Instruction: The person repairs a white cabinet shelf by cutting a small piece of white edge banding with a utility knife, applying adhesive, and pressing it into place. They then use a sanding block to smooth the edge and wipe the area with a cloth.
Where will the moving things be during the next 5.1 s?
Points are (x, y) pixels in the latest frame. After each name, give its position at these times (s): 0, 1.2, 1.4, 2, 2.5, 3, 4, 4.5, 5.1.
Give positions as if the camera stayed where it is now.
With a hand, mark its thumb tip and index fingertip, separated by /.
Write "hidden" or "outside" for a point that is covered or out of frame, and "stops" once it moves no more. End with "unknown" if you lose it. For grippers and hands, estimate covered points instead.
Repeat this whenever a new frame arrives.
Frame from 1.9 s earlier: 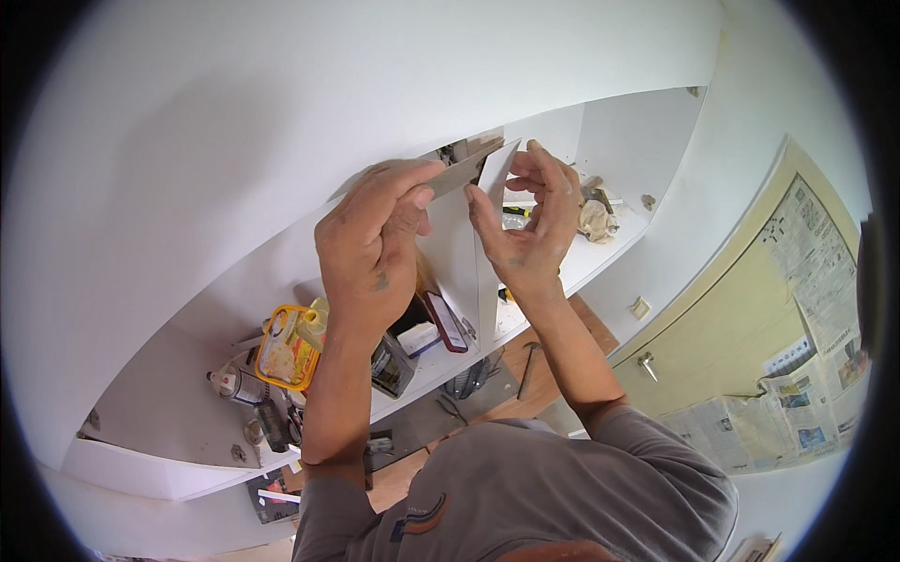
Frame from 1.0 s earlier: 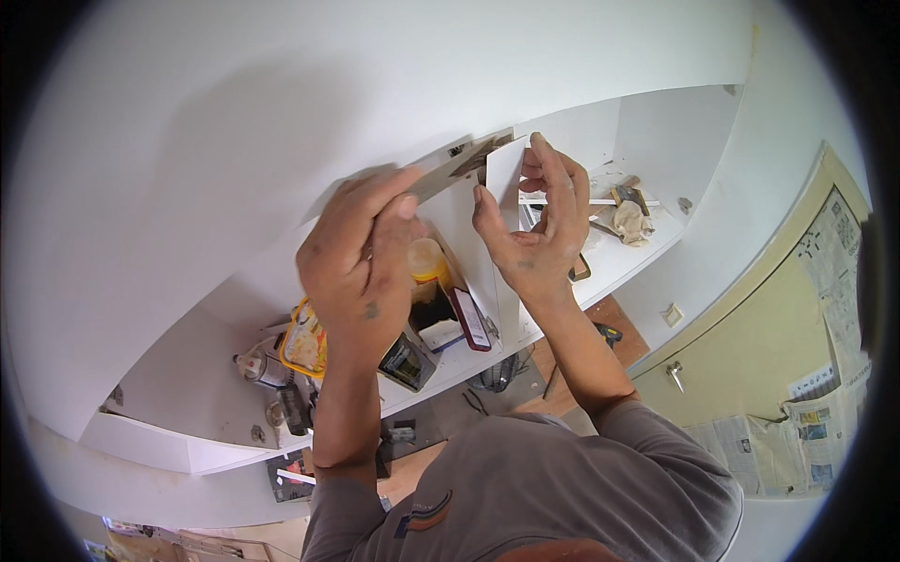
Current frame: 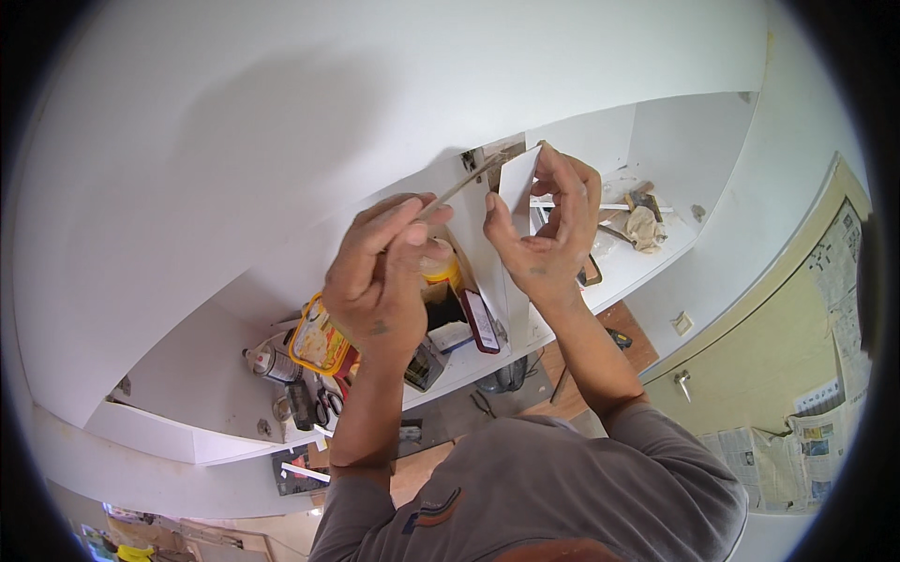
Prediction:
small white laminate piece with glue-stained tip: (453, 191) (493, 146) (483, 152) (474, 170) (447, 177) (461, 177) (448, 177) (386, 260) (364, 271)
long white edge banding strip: (516, 192) (515, 192) (511, 192) (512, 190) (512, 190) (515, 190) (512, 189) (516, 189) (511, 223)
left hand: (418, 224)/(419, 198) (422, 190)/(448, 165) (412, 191)/(436, 163) (404, 217)/(428, 183) (388, 241)/(405, 214) (407, 235)/(419, 216) (391, 235)/(408, 210) (374, 302)/(367, 296) (354, 307)/(358, 294)

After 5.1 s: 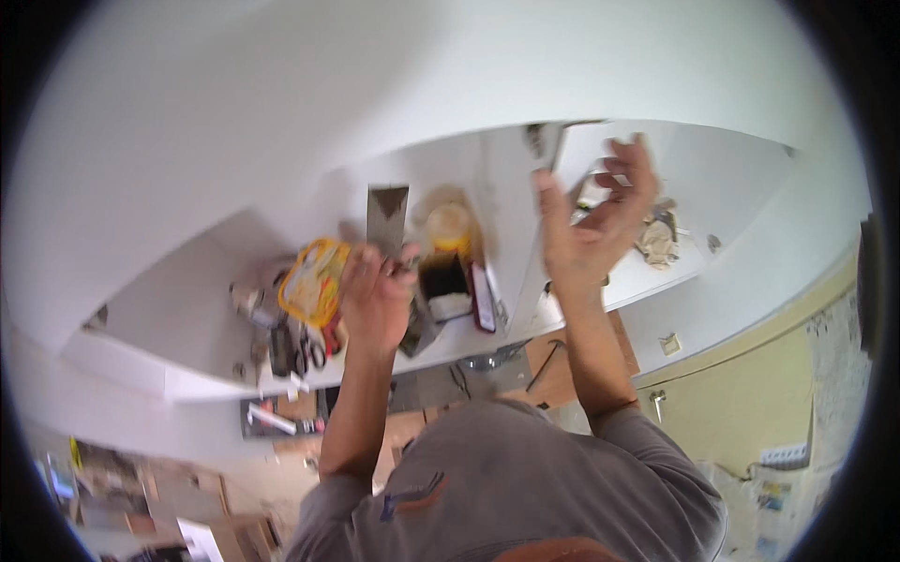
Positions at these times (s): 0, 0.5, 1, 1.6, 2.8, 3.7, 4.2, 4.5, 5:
small white laminate piece with glue-stained tip: (387, 225) (305, 246) (307, 247) (326, 238) (313, 245) (342, 351) (348, 358) (345, 351) (355, 328)
left hand: (368, 261)/(375, 247) (324, 263)/(323, 273) (331, 274)/(332, 268) (337, 261)/(350, 256) (334, 263)/(336, 262) (333, 359)/(338, 362) (336, 363)/(340, 366) (331, 361)/(335, 360) (357, 353)/(346, 362)
right hand: (539, 177)/(634, 138) (416, 316)/(394, 300) (383, 345)/(386, 291) (405, 344)/(411, 280) (404, 329)/(398, 282) (458, 336)/(443, 299) (455, 331)/(444, 301) (449, 352)/(435, 325) (430, 304)/(375, 323)

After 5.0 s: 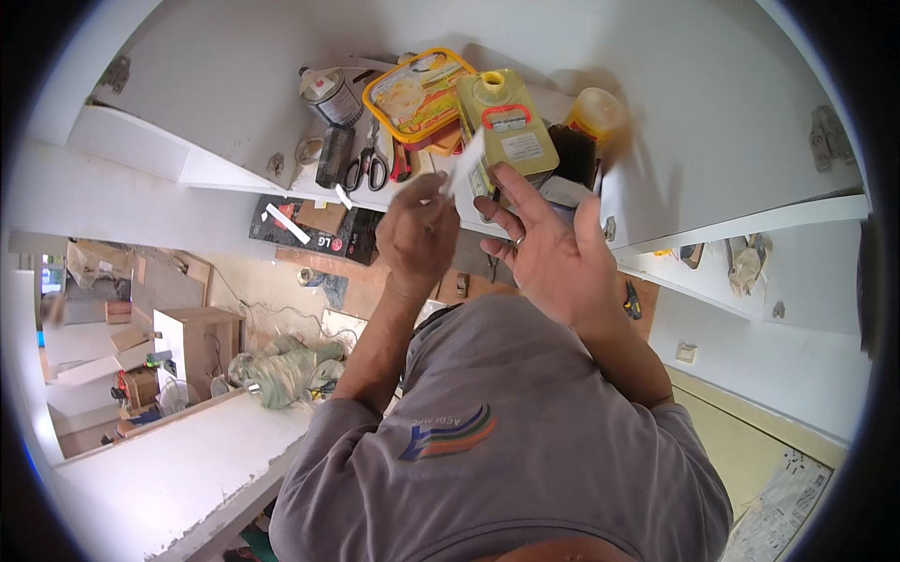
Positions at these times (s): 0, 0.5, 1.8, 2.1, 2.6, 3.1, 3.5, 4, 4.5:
small white laminate piece with glue-stained tip: (463, 166) (544, 151) (782, 309) (779, 316) (780, 308) (781, 315) stops
long white edge banding strip: (780, 219) (780, 219) (782, 181) (772, 192) stops
left hand: (449, 197)/(435, 203) (512, 184)/(514, 182) (777, 266)/(781, 259) (773, 271)/(777, 266) (773, 267)/(777, 256) (776, 274)/(776, 262) stops
right hand: (593, 190)/(496, 172) (675, 196)/(555, 132) (845, 342)/(858, 233) unknown

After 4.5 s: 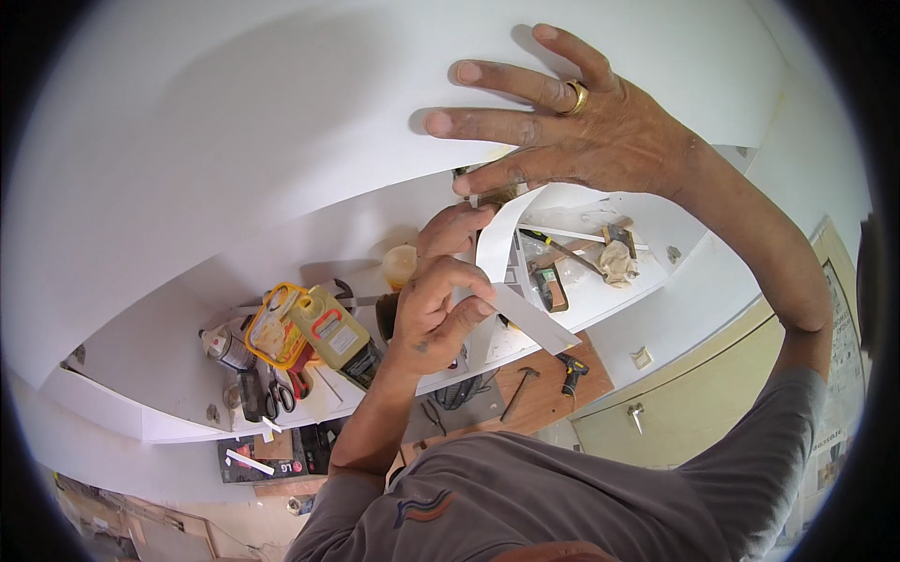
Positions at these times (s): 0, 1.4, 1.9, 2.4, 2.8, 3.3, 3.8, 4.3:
right hand: (531, 178)/(471, 188) (554, 175)/(493, 178) (556, 193)/(505, 151) (567, 181)/(517, 176) (535, 177)/(477, 181) (563, 170)/(515, 178) (557, 175)/(510, 176) (548, 187)/(507, 175)

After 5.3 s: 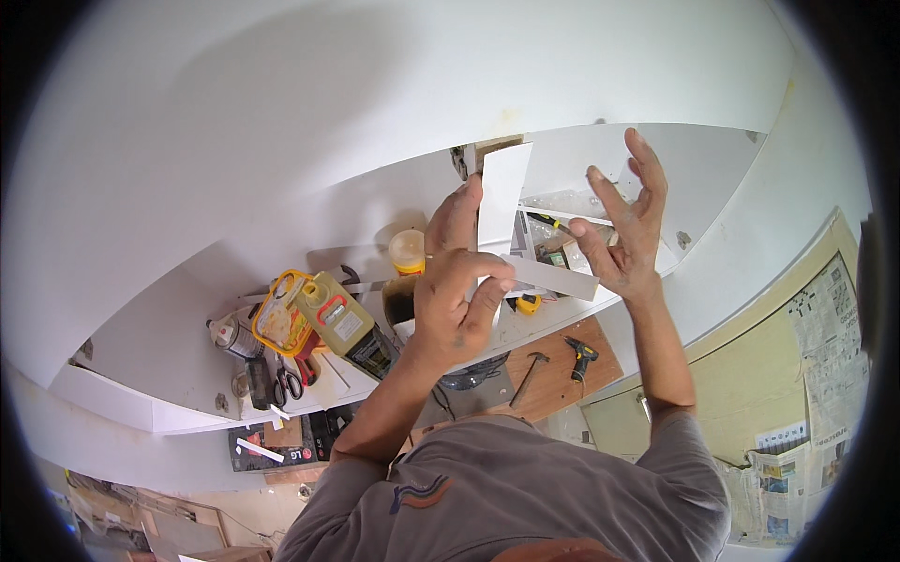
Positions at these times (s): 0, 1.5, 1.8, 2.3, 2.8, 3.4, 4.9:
small white laminate piece with glue-stained tip: (546, 277) (416, 269) (382, 286) (249, 384) (293, 369) (284, 327) (380, 393)
long white edge banding strip: (501, 201) (540, 214) stops
rectangular adhesive can with red handle: (346, 326) (346, 326) (346, 326) (346, 326) (346, 326) (336, 313) (395, 389)
left hand: (511, 275)/(504, 267) (398, 292)/(389, 280) (361, 305)/(354, 295) (263, 392)/(262, 391) (290, 383)/(292, 383) (284, 343)/(278, 342) (368, 399)/(369, 390)
right hand: (569, 223)/(581, 173) (568, 233)/(567, 158) (547, 236)/(566, 160) (519, 365)/(506, 297) (377, 366)/(398, 283) (334, 340)/(379, 278) (428, 394)/(365, 340)

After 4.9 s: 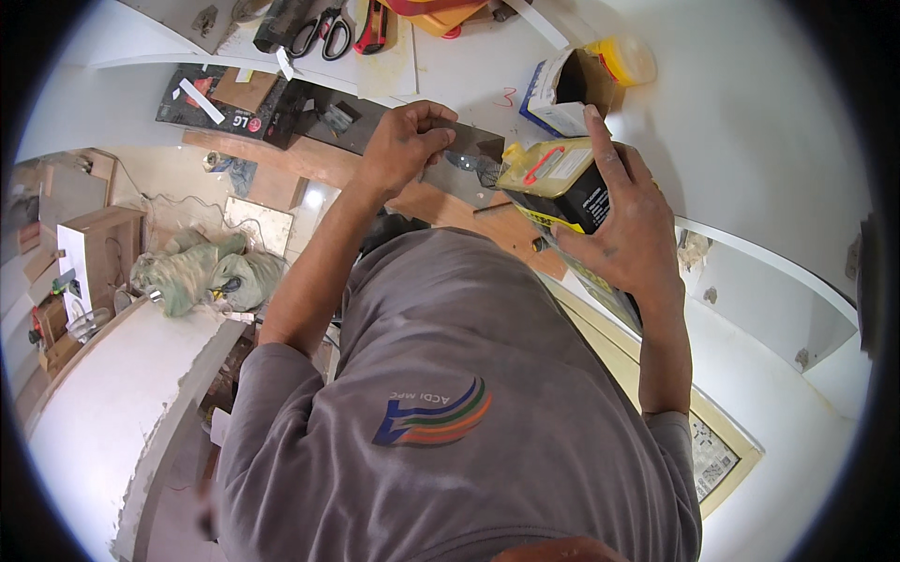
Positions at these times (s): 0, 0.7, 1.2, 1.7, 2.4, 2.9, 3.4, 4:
small white laminate piece with glue-stained tip: (471, 142) (487, 154) (497, 159) (502, 162) (507, 165) (514, 170) (513, 173) (515, 179)
left hand: (452, 137)/(455, 125) (475, 149)/(478, 137) (484, 153)/(487, 141) (492, 155)/(497, 142) (500, 162)/(507, 150) (504, 167)/(509, 156) (502, 167)/(508, 158) (507, 174)/(514, 165)
right hand: (573, 227)/(592, 107) (585, 240)/(591, 121) (588, 237)/(588, 124) (587, 240)/(581, 130) (589, 241)/(584, 132) (578, 240)/(582, 136) (587, 246)/(581, 139) (584, 245)/(575, 142)

